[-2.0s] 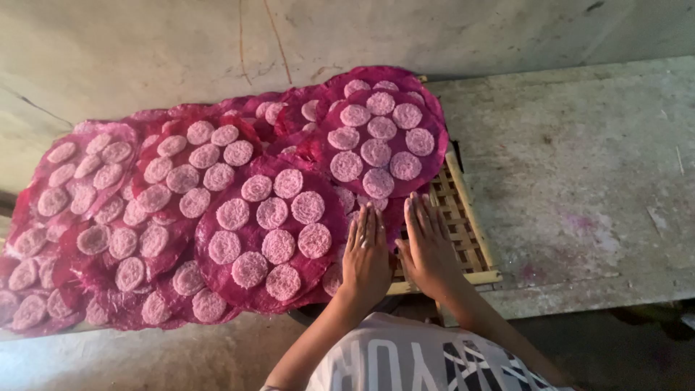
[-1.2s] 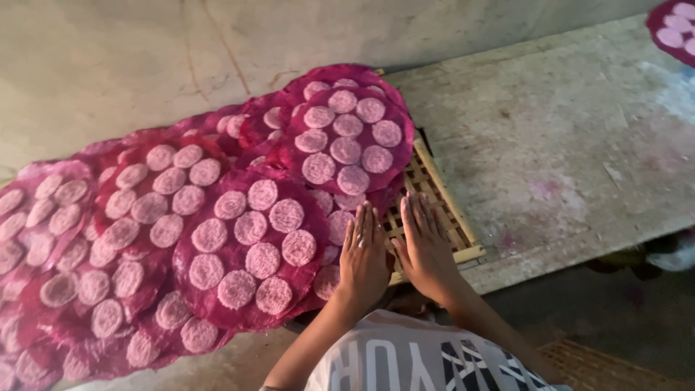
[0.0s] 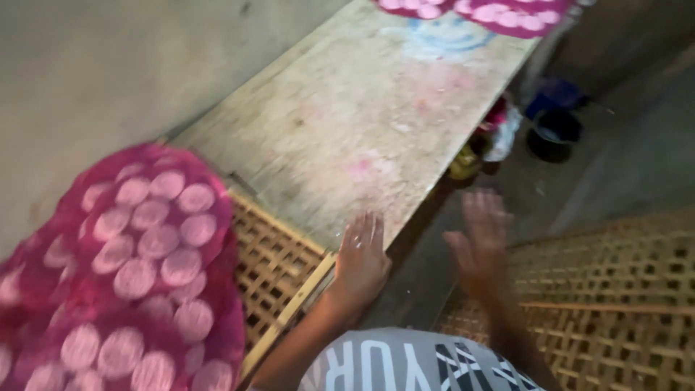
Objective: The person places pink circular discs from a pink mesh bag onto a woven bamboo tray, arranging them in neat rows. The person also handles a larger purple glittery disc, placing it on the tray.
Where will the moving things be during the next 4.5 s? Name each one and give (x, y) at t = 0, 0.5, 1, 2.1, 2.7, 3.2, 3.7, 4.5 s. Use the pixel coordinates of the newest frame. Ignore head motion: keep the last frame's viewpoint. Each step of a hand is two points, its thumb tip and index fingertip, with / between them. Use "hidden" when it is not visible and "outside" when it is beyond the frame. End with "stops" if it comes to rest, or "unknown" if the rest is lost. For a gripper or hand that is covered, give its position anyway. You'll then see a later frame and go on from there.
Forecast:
woven bamboo tray: (592, 304) (645, 264) (575, 229) (358, 181) (332, 163) (367, 181) (387, 171) (365, 190)
left hand: (382, 256)/(375, 217) (480, 253)/(489, 231) (611, 220)/(595, 207) (257, 279)/(250, 220) (217, 319)/(188, 294) (236, 328)/(212, 301) (246, 309)/(225, 298) (200, 327)/(186, 310)
right hand: (455, 236)/(476, 203) outside (676, 314)/(677, 285) (440, 266)/(424, 261) (438, 187)/(430, 170) (454, 215)/(453, 194) (456, 215)/(450, 204) (257, 261)/(252, 233)

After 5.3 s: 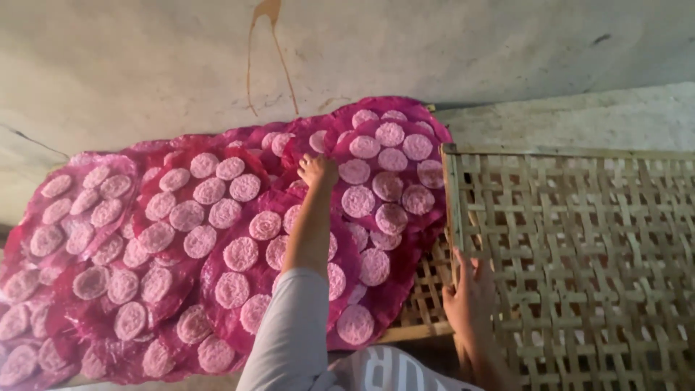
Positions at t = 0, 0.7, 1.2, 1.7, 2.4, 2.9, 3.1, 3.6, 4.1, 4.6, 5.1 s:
woven bamboo tray: (581, 272) (568, 273) (575, 283) (606, 299) stops
round purple glittery sheet: (389, 177) (385, 178) (388, 182) (354, 167) (353, 157) (351, 236) stops
pink disc: (418, 199) (415, 201) (417, 208) (390, 181) (388, 174) (389, 244) (390, 244) (454, 188) (454, 188) (454, 188) (448, 190)
pink disc: (431, 174) (427, 174) (426, 180) (393, 154) (389, 146) (385, 208) (385, 208) (383, 220) (458, 207) (448, 217) (450, 220)
pink disc: (418, 147) (415, 147) (415, 153) (370, 131) (368, 121) (364, 187) (364, 187) (364, 187) (364, 187) (364, 187) (360, 193)
pink disc: (392, 160) (391, 161) (394, 165) (353, 153) (352, 143) (354, 225) stops
pink disc: (391, 218) (389, 221) (391, 229) (371, 207) (367, 194) (370, 276) stops
pink disc: (358, 201) (356, 204) (360, 209) (333, 200) (333, 184) (334, 291) stops
pink disc: (388, 186) (384, 189) (388, 195) (356, 178) (355, 165) (344, 254) stops
pink disc: (354, 171) (353, 173) (361, 172) (319, 171) (321, 157) (299, 262) stops
pink disc: (365, 147) (362, 147) (370, 144) (321, 145) (325, 133) (306, 226) stops
pink disc: (390, 135) (387, 134) (388, 136) (340, 129) (343, 119) (327, 197) stops
left hand: (333, 161)/(318, 159) (339, 152)/(335, 142) (345, 146)/(339, 145) (297, 152)/(294, 148) (291, 155)/(289, 147) (290, 205)/(288, 190) (366, 212)/(371, 199) (383, 214)/(382, 201) (446, 211)/(444, 197) (340, 191)/(331, 178) (340, 191)/(335, 186)
right hand: (449, 284)/(458, 248) (448, 282)/(453, 246) (444, 285)/(450, 250) (441, 269)/(446, 241) (408, 132)/(411, 128) (406, 249)/(408, 233) (397, 258)/(396, 245) (463, 189)/(457, 186) (468, 205)/(457, 201) (459, 201)/(466, 194) (457, 185)/(458, 176)

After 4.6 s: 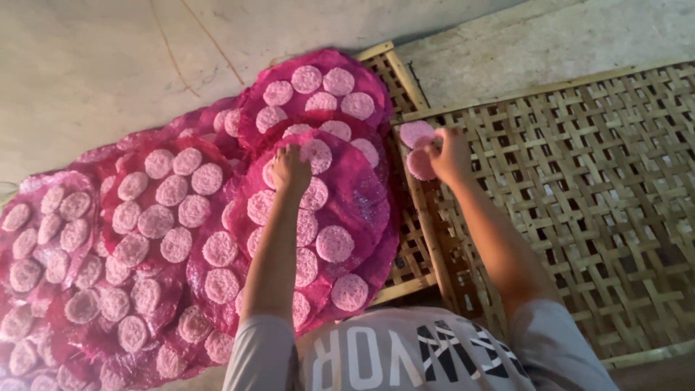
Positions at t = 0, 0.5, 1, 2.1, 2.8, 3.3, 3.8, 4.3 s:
pink disc: (421, 163) (424, 166) (421, 159) (435, 160) stops
pink disc: (315, 155) (316, 158) (318, 152) (441, 179) (448, 192) stops
pink disc: (314, 193) (314, 193) (314, 193) (321, 190) (453, 211) (455, 215) (449, 211) (449, 211)
pink disc: (335, 243) (335, 243) (335, 243) (335, 243) (335, 243) (353, 242) (447, 245) (459, 237)
pink disc: (304, 267) (304, 267) (304, 267) (304, 267) (304, 267) (304, 267) (299, 254) (358, 253)
left hand: (306, 159)/(294, 148) (306, 160)/(300, 155) (314, 155)/(307, 151) (311, 184)/(307, 166) (314, 222)/(310, 200) (349, 231)/(344, 216) (306, 249)/(284, 235) (361, 251)/(357, 249)
right hand: (428, 145)/(435, 136) (425, 129)/(424, 119) (429, 156)/(435, 147) (448, 172)/(455, 156) (461, 203)/(456, 192) (445, 213)/(451, 197) (450, 237)/(448, 221) (445, 249)/(436, 238)

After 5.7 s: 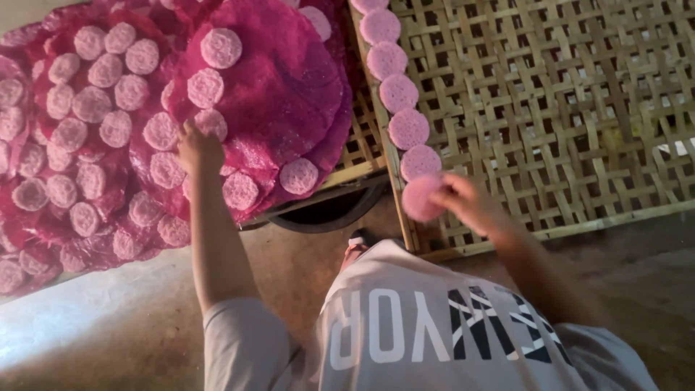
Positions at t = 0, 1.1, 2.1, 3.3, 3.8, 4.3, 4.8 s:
pink disc: (420, 164) (420, 166) (390, 173) stops
pink disc: (424, 198) (397, 208) stops
pink disc: (210, 126) (253, 119) (445, 198) (406, 243) stops
pink disc: (205, 88) (205, 88) (205, 88) (312, 105) (417, 45) (412, 32) outside
pink disc: (220, 48) (220, 48) (220, 48) (220, 48) (220, 48) (234, 63) (249, 57)
left hand: (217, 126)/(187, 113) (251, 122)/(236, 109) (430, 205)/(433, 161) (318, 102)/(311, 95) (236, 89)/(211, 93) (232, 81)/(224, 78) (250, 68)/(229, 58)
right hand: (434, 194)/(432, 177) (427, 158)/(429, 143) (455, 197)/(444, 191) (375, 109)/(356, 120) outside (413, 40)/(408, 32) outside

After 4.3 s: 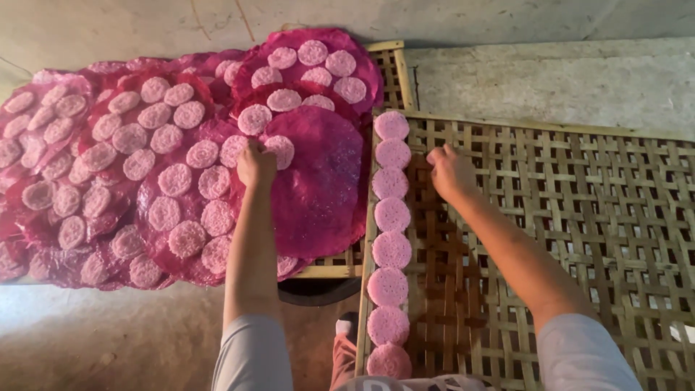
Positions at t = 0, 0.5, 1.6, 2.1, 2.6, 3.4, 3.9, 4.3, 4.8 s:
round purple glittery sheet: (306, 181) (306, 181) (319, 186) (439, 190) (565, 235) stops
round magenta mesh sheet: (203, 206) (203, 206) (203, 206) (203, 206) (224, 206) (304, 208) stops
pink disc: (435, 159) (420, 124) (427, 126) stops
pink disc: (278, 152) (293, 150) (425, 154) stops
pink disc: hidden hidden hidden (251, 182) (258, 181) (352, 187) (436, 188) stops
pink disc: (233, 151) (233, 151) (233, 151) (233, 151) (243, 155) (326, 162) (326, 162) (327, 163) (441, 198)
pink disc: (214, 181) (214, 181) (214, 181) (214, 181) (222, 187) (308, 200) stops
pink disc: (216, 255) (216, 255) (216, 255) (216, 255) (225, 259) (325, 276) stops
pink disc: (217, 217) (217, 217) (217, 217) (217, 217) (226, 219) (272, 229) (320, 239) stops
pink disc: (187, 239) (187, 239) (187, 239) (187, 239) (197, 241) (291, 251) stops
pink disc: (202, 154) (202, 154) (202, 154) (202, 154) (211, 162) (294, 166) stops
pink disc: (175, 179) (175, 179) (175, 179) (175, 179) (187, 185) (272, 192) stops
pink disc: (164, 213) (164, 213) (164, 213) (164, 213) (177, 216) (262, 226) stops
left hand: (268, 153)/(261, 148) (287, 148)/(272, 136) (281, 170)/(266, 156) (391, 226)/(387, 206) (283, 197)/(279, 185) (346, 196)/(339, 182) (345, 175)/(331, 160) (323, 162)/(314, 153) (358, 215)/(359, 192)
right hand: (435, 165)/(432, 158) (437, 119)/(437, 113) (427, 149)/(432, 135) (483, 159)/(481, 149) unknown

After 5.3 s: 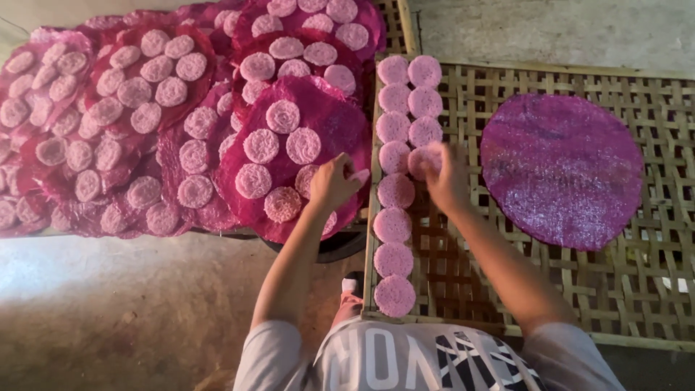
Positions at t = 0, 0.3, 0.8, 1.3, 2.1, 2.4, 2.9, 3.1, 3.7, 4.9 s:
pink disc: (357, 177) (429, 174) (427, 187) (428, 184) (429, 179) (429, 179) (429, 179) (429, 179) (429, 179) hidden
pink disc: (303, 146) (303, 146) (306, 138) (433, 189) (427, 210) (427, 210) (427, 210) (427, 210) (427, 210) hidden
pink disc: (328, 223) (328, 223) (328, 223) (328, 223) (413, 227) (428, 250) (431, 245) (429, 245) (426, 246) hidden
pink disc: (306, 181) (306, 181) (306, 181) (306, 181) (306, 181) (320, 165) (371, 189) (443, 244) (426, 286) hidden
pink disc: (282, 204) (282, 204) (282, 204) (282, 204) (282, 204) (282, 204) (282, 204) (282, 204) (281, 193) (444, 66)
left hand: (364, 180)/(352, 172) (367, 165)/(362, 146) (308, 143)/(290, 131) (364, 199)/(359, 176) (383, 226)/(379, 200) (319, 175)/(303, 149) (363, 198)/(366, 194) (421, 272)/(418, 248) (283, 207)/(264, 184) (271, 116)/(258, 102)
right hand: (421, 165)/(425, 154) (431, 172)/(423, 165) (427, 184)/(435, 165) (436, 191)/(433, 181) (433, 219)/(415, 215) (432, 248)/(433, 233) (437, 237)/(428, 223) (443, 253)/(429, 243) (431, 277)/(438, 250) (453, 70)/(462, 55)

